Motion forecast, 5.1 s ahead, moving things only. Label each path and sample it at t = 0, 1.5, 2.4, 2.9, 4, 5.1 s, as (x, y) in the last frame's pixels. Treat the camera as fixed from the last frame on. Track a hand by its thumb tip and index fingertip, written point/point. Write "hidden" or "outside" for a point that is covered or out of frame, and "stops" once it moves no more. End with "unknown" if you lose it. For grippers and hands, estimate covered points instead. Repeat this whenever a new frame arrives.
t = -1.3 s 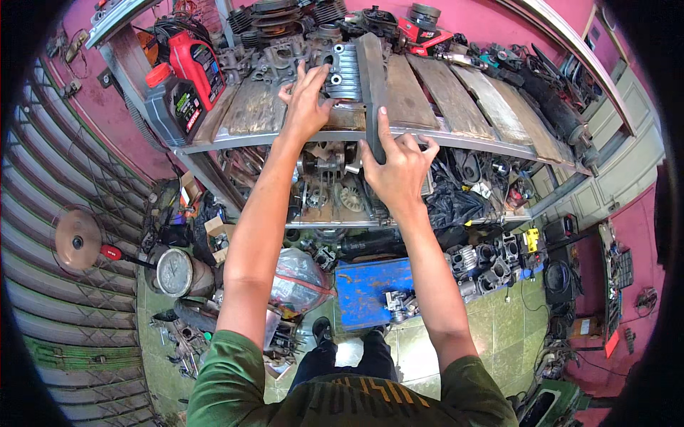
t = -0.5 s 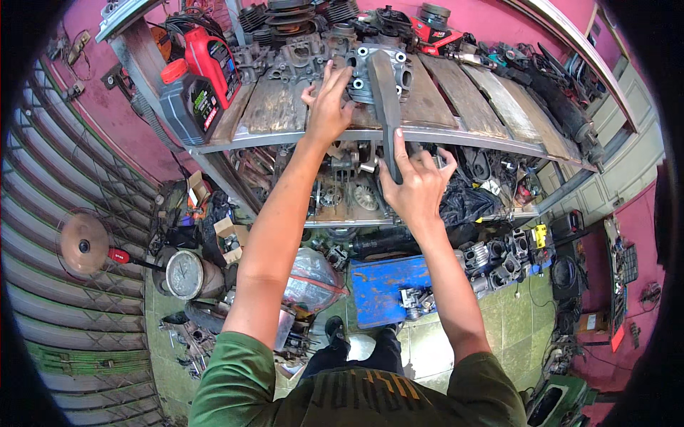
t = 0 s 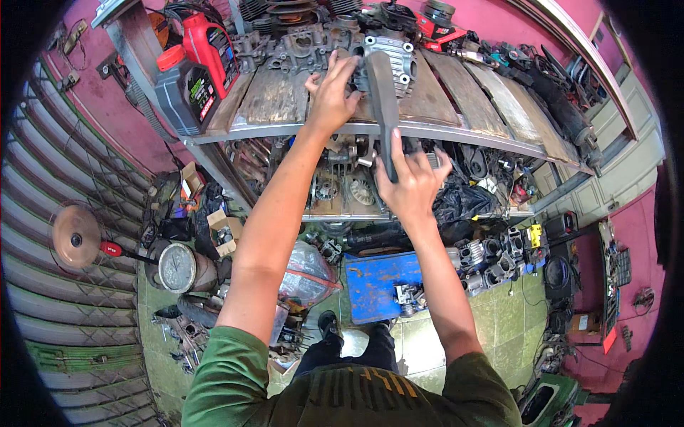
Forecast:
wire brush with dark handle: (385, 113) (398, 91) (422, 96) (428, 92) (420, 111) hidden
left hand: (356, 94)/(356, 60) (360, 95)/(357, 59) (354, 97)/(353, 61) (353, 95)/(352, 60) (354, 95)/(354, 60) (359, 80)/(345, 47)
right hand: (381, 159)/(394, 125) (387, 139)/(404, 107) (404, 145)/(426, 115) (406, 139)/(433, 110) (402, 154)/(426, 125) (413, 75)/(420, 52)

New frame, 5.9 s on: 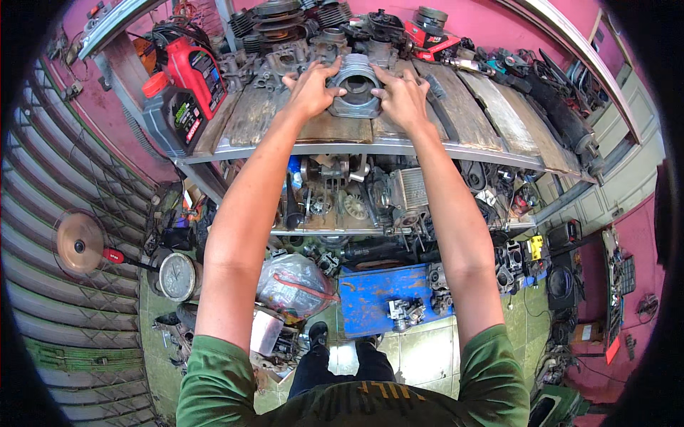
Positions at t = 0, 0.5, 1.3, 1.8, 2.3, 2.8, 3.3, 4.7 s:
dull gray finned cylinder head: (355, 86) (320, 96) (248, 110) (248, 109) (250, 104) (256, 95) (257, 94) (245, 96)
left hand: (342, 92)/(339, 58) (307, 104)/(313, 72) (234, 118)/(237, 84) (248, 134)/(243, 84) (242, 124)/(243, 81) (247, 111)/(249, 71) (248, 108)/(249, 69) (224, 101)/(232, 72)
right hand: (374, 91)/(370, 67) (340, 102)/(339, 76) (267, 112)/(266, 86) (270, 127)/(252, 82) (266, 127)/(255, 77) (269, 114)/(260, 67) (268, 113)/(260, 64) (256, 93)/(250, 72)

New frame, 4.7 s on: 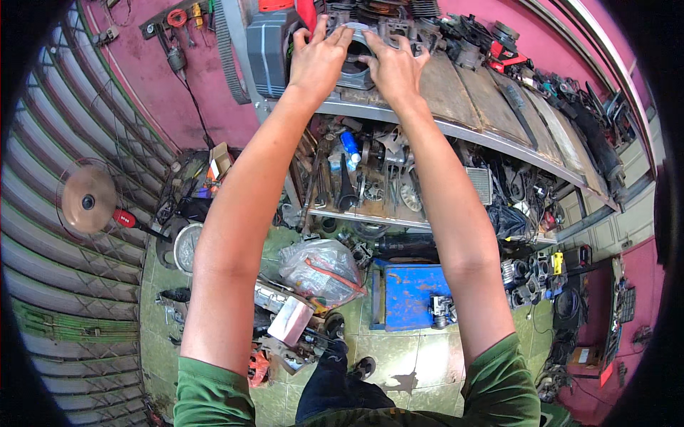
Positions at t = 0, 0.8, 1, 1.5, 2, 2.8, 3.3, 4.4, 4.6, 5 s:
left hand: (329, 54)/(348, 26) (336, 68)/(352, 26) (337, 69)/(352, 27) (355, 94)/(366, 75) (415, 247)/(422, 246) (484, 299)/(484, 298) (491, 275)/(504, 269) (493, 265)/(504, 268) stops
right hand: (365, 57)/(365, 34) (363, 75)/(366, 29) (360, 70)/(367, 29) (386, 89)/(379, 71) (433, 249)/(432, 235) (488, 304)/(490, 296) (492, 289)/(510, 276) (493, 279)/(505, 272) stops

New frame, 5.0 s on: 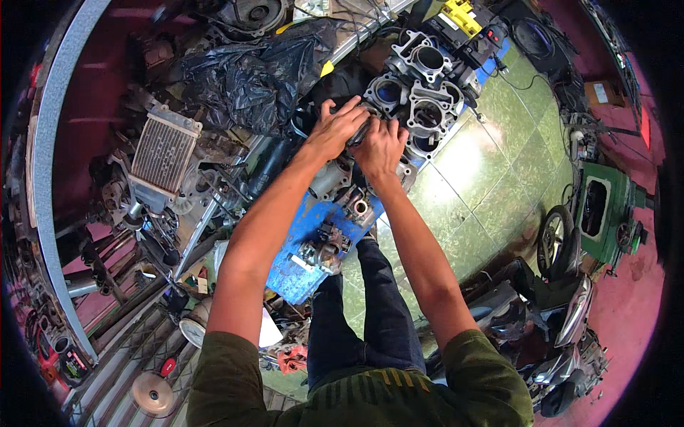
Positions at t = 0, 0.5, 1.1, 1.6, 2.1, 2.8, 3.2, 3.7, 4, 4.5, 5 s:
wire brush with dark handle: (23, 182) (23, 182) (23, 182) (23, 182) (23, 182) (23, 182) (23, 182) (23, 182) (23, 182) (23, 182) (34, 153)
shiny silver finned cylinder head: (360, 124) (358, 119) (323, 141) (157, 306) (38, 331) (41, 312) (34, 312) (41, 318) (39, 311) (28, 279) (29, 279)
left hand: (342, 128)/(366, 114) (340, 117)/(367, 106) (306, 149)/(323, 109) (168, 302)/(126, 279) unknown
right hand: (355, 145)/(372, 117) (350, 141)/(374, 114) (331, 165)/(341, 118) (185, 317)/(122, 301) unknown

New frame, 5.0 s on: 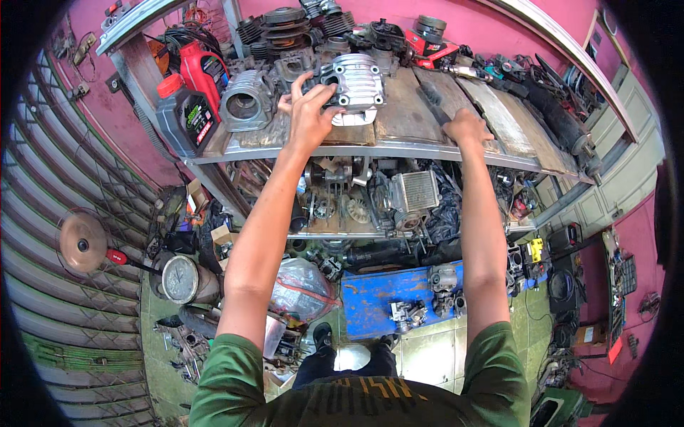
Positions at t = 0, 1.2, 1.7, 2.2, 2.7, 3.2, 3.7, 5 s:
wire brush with dark handle: (439, 111) (363, 86) (355, 77) (357, 107) (369, 144) (383, 129) (401, 92) (409, 108)
right hand: (451, 127)/(457, 121) (371, 127)/(379, 94) (360, 134)/(367, 97) (361, 154)/(366, 120) (364, 185)/(374, 152) (369, 174)/(386, 140) (381, 147)/(398, 117) (395, 146)/(413, 124)

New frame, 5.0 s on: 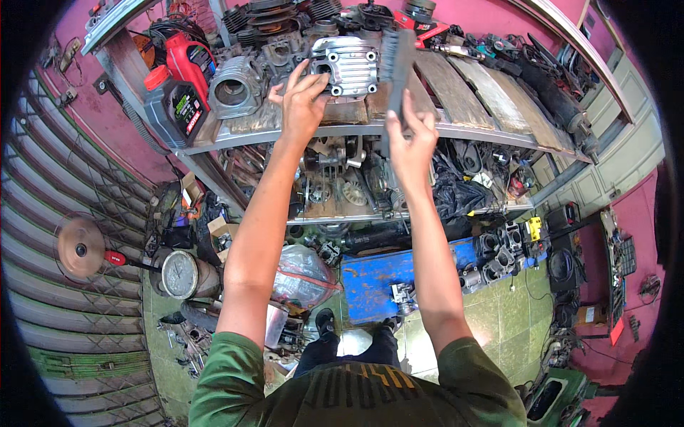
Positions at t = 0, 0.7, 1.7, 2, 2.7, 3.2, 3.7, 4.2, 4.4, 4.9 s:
wire brush with dark handle: (399, 85) (362, 129) (393, 119) (403, 109) (365, 75) (348, 67) (356, 99) (363, 86) (342, 74) (365, 114)
shiny silver finned cylinder head: (346, 67) (323, 67) (346, 82) (347, 79) (348, 75) (353, 72) (339, 76) (346, 73) (350, 73) (342, 76)
left hand: (327, 97)/(327, 77) (330, 85)/(319, 68) (344, 120)/(332, 115) (343, 114)/(332, 111) (346, 113)/(335, 105) (346, 109)/(338, 106) (342, 111)/(330, 109) (346, 110)/(333, 104) (346, 110)/(334, 104) (342, 112)/(329, 106)
right hand: (387, 124)/(403, 101) (353, 167)/(368, 141) (371, 157)/(394, 129) (384, 152)/(405, 125) (371, 115)/(374, 87) (359, 111)/(364, 86) (361, 137)/(366, 111) (365, 133)/(371, 107) (350, 114)/(356, 90) (361, 162)/(370, 133)

